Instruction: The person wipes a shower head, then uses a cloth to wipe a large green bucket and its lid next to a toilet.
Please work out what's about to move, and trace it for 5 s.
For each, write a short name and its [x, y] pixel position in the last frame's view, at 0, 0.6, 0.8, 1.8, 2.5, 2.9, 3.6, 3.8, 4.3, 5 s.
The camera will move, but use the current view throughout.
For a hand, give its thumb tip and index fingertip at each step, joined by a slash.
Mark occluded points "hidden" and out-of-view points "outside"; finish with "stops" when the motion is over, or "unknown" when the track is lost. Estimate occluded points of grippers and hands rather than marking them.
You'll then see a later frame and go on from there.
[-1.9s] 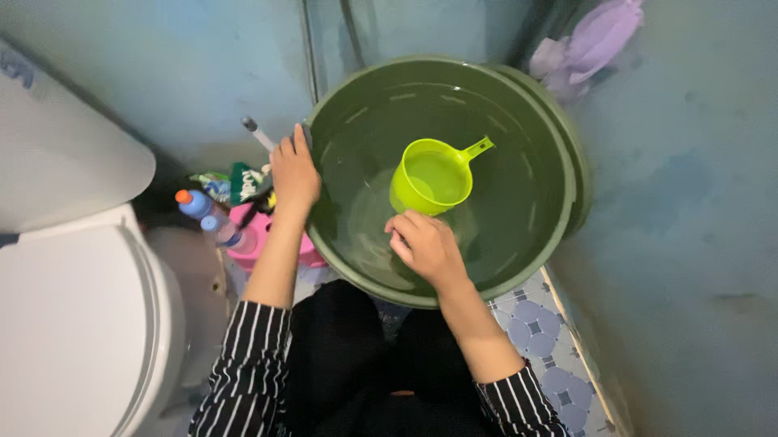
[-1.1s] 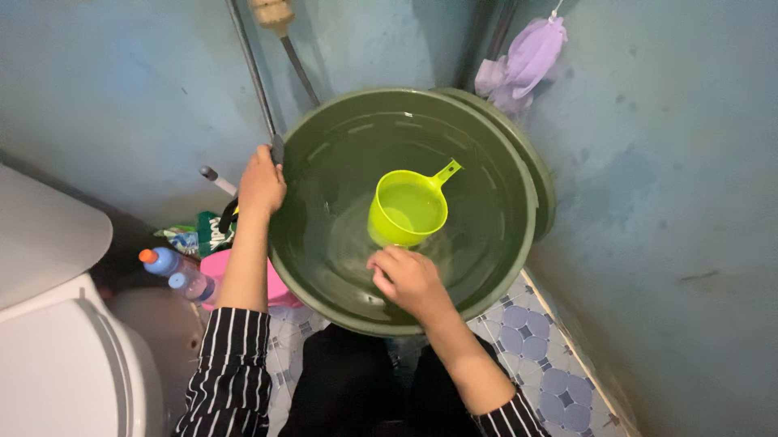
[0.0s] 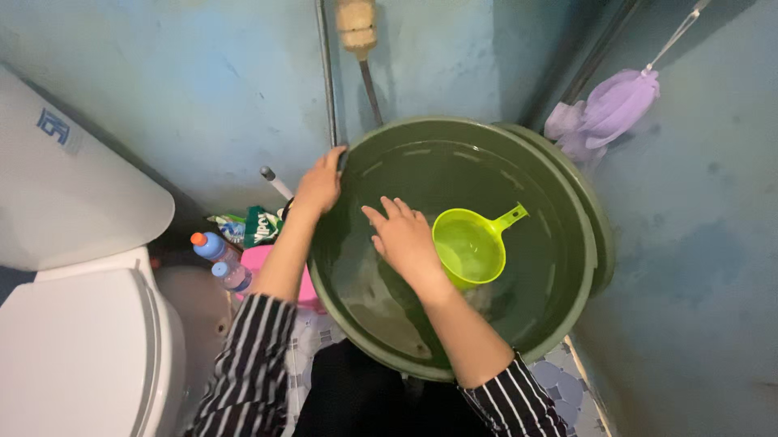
grey and yellow cloth: [340, 161] [301, 196] [337, 155] [316, 180] [306, 188] [329, 160] [329, 170] [330, 153] [316, 264] [364, 367]
left hand: [337, 175]/[340, 145] [348, 161]/[351, 136] [338, 165]/[333, 135] [316, 212]/[316, 173] [313, 215]/[301, 179] [327, 179]/[322, 148] [324, 191]/[321, 153] [329, 172]/[323, 142] [318, 274]/[302, 244] [302, 308]/[319, 300]
right hand: [377, 240]/[368, 205] [377, 241]/[365, 206] [379, 240]/[367, 204] [372, 243]/[360, 209] [368, 250]/[357, 217] [365, 253]/[352, 221] [367, 252]/[353, 222] [367, 247]/[353, 218] [338, 269]/[333, 244] [382, 378]/[377, 344]

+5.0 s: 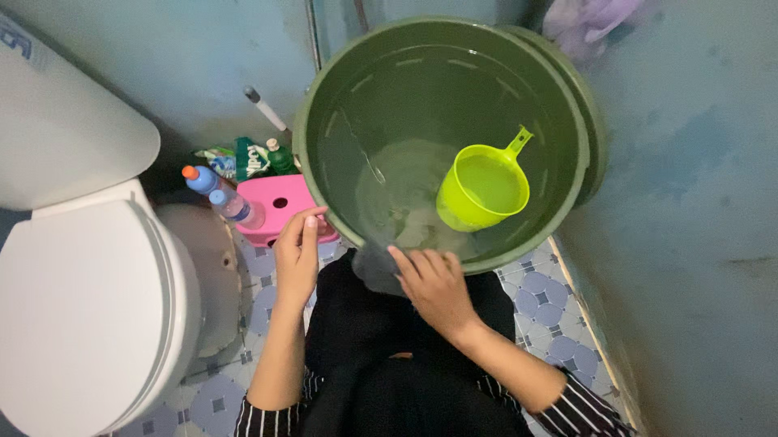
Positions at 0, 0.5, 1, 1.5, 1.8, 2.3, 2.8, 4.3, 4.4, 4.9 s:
grey and yellow cloth: [378, 267] [407, 267] [538, 248] [550, 225] [602, 169] [589, 95] [576, 74] [490, 24] [484, 25] [441, 18]
left hand: [311, 218]/[326, 211] [356, 213]/[365, 206] [428, 215]/[434, 207] [511, 119]/[518, 110] [506, 104]/[514, 91] [505, 96]/[515, 79] [482, 69]/[487, 55] [443, 55]/[443, 40] [443, 56]/[443, 41] [436, 60]/[436, 45]
right hand: [395, 277]/[389, 244] [391, 277]/[374, 259] [548, 247]/[550, 230] [550, 218]/[586, 196] [619, 169]/[646, 141] [591, 121]/[595, 83] [578, 99]/[579, 56] [484, 31]/[492, 6] [478, 31]/[486, 6] [441, 28]/[433, 6]

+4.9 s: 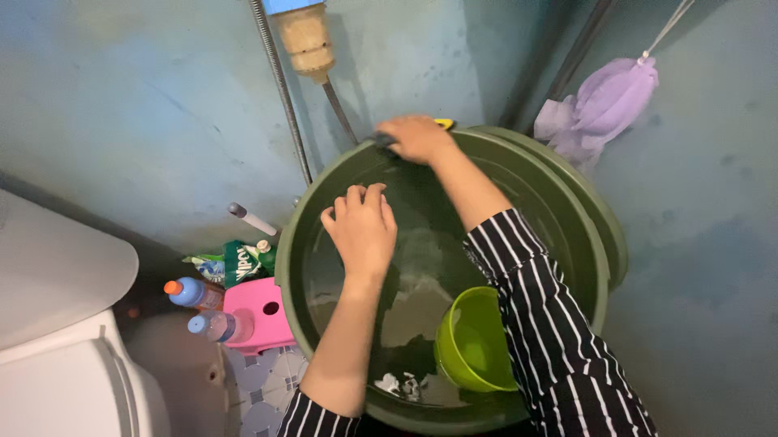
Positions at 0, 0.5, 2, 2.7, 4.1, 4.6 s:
grey and yellow cloth: [391, 138] [393, 137] [568, 268] [610, 282] outside outside
large green bucket lid: [596, 200] [596, 200] [577, 214] [641, 270] hidden hidden
left hand: [383, 201]/[380, 187] [382, 203]/[379, 190] [415, 252]/[421, 241] [449, 292]/[458, 277] [648, 323]/[639, 273] [683, 240]/[640, 171]
right hand: [392, 148]/[382, 129] [385, 148]/[386, 131] [565, 232]/[586, 222] [615, 240]/[627, 231] outside outside

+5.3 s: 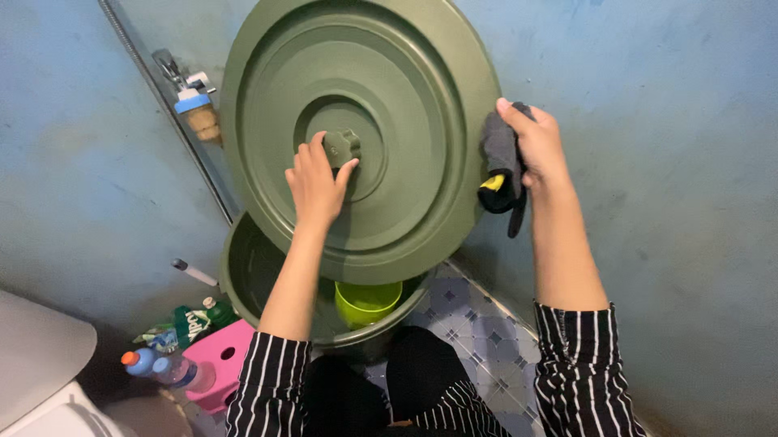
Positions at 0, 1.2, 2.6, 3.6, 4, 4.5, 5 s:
grey and yellow cloth: [502, 160] [391, 232] [382, 251] [394, 226] [382, 240] [382, 247] [408, 273]
large green bucket lid: [355, 140] [332, 250] [346, 252] stops
left hand: [355, 163]/[321, 134] [344, 249]/[320, 234] [311, 279]/[295, 259] [311, 278]/[294, 263] stops
right hand: [504, 103]/[502, 118] [394, 250]/[375, 223] [383, 263]/[380, 250] [384, 243]/[387, 228] [379, 253]/[376, 236] [377, 267]/[375, 254] [397, 292]/[402, 282]

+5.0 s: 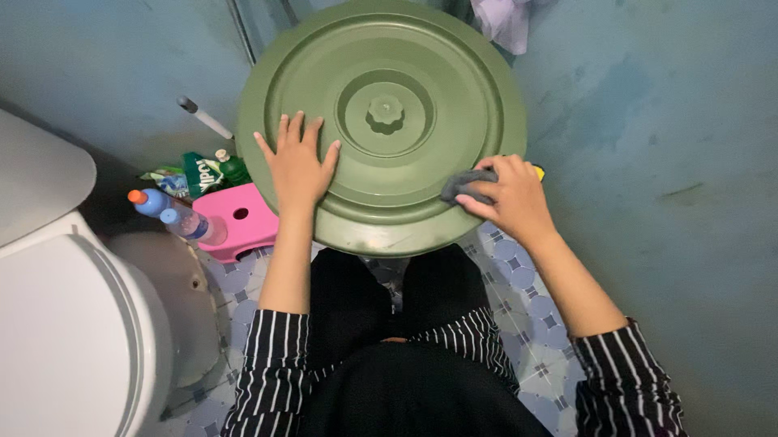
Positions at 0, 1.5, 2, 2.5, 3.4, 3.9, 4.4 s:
grey and yellow cloth: [474, 186] [430, 177] [341, 167] [300, 27] outside [383, 3] outside
left hand: [337, 144]/[317, 118] [342, 129]/[322, 103] [252, 78]/[249, 48] [231, 65]/[226, 28] [231, 61]/[225, 27] [267, 56]/[234, 18] unknown
right hand: [452, 206]/[461, 194] [427, 216]/[407, 195] [330, 209]/[306, 173] [268, 43]/[270, 12] [294, 5]/outside outside [319, 8]/outside

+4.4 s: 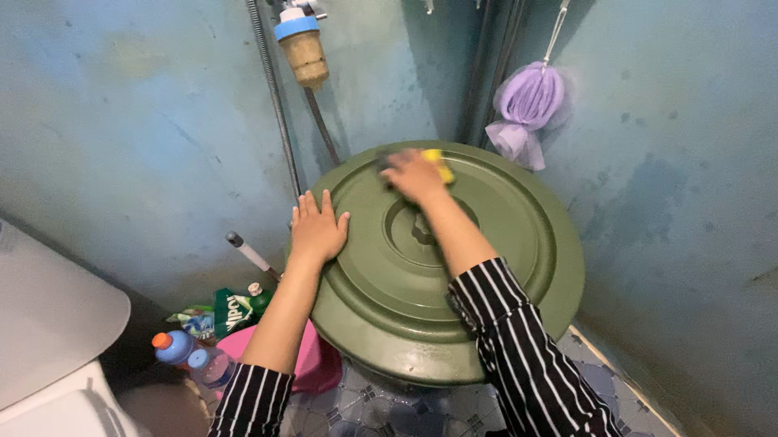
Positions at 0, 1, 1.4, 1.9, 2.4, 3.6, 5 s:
grey and yellow cloth: [411, 166] [367, 160] [478, 159] [544, 255] [540, 270] [388, 333] [330, 299]
right hand: [389, 175]/[396, 160] [340, 178]/[338, 164] [465, 159]/[471, 140] [537, 262]/[540, 249] [529, 277]/[535, 263] [370, 372]/[372, 332] [320, 333]/[310, 287]

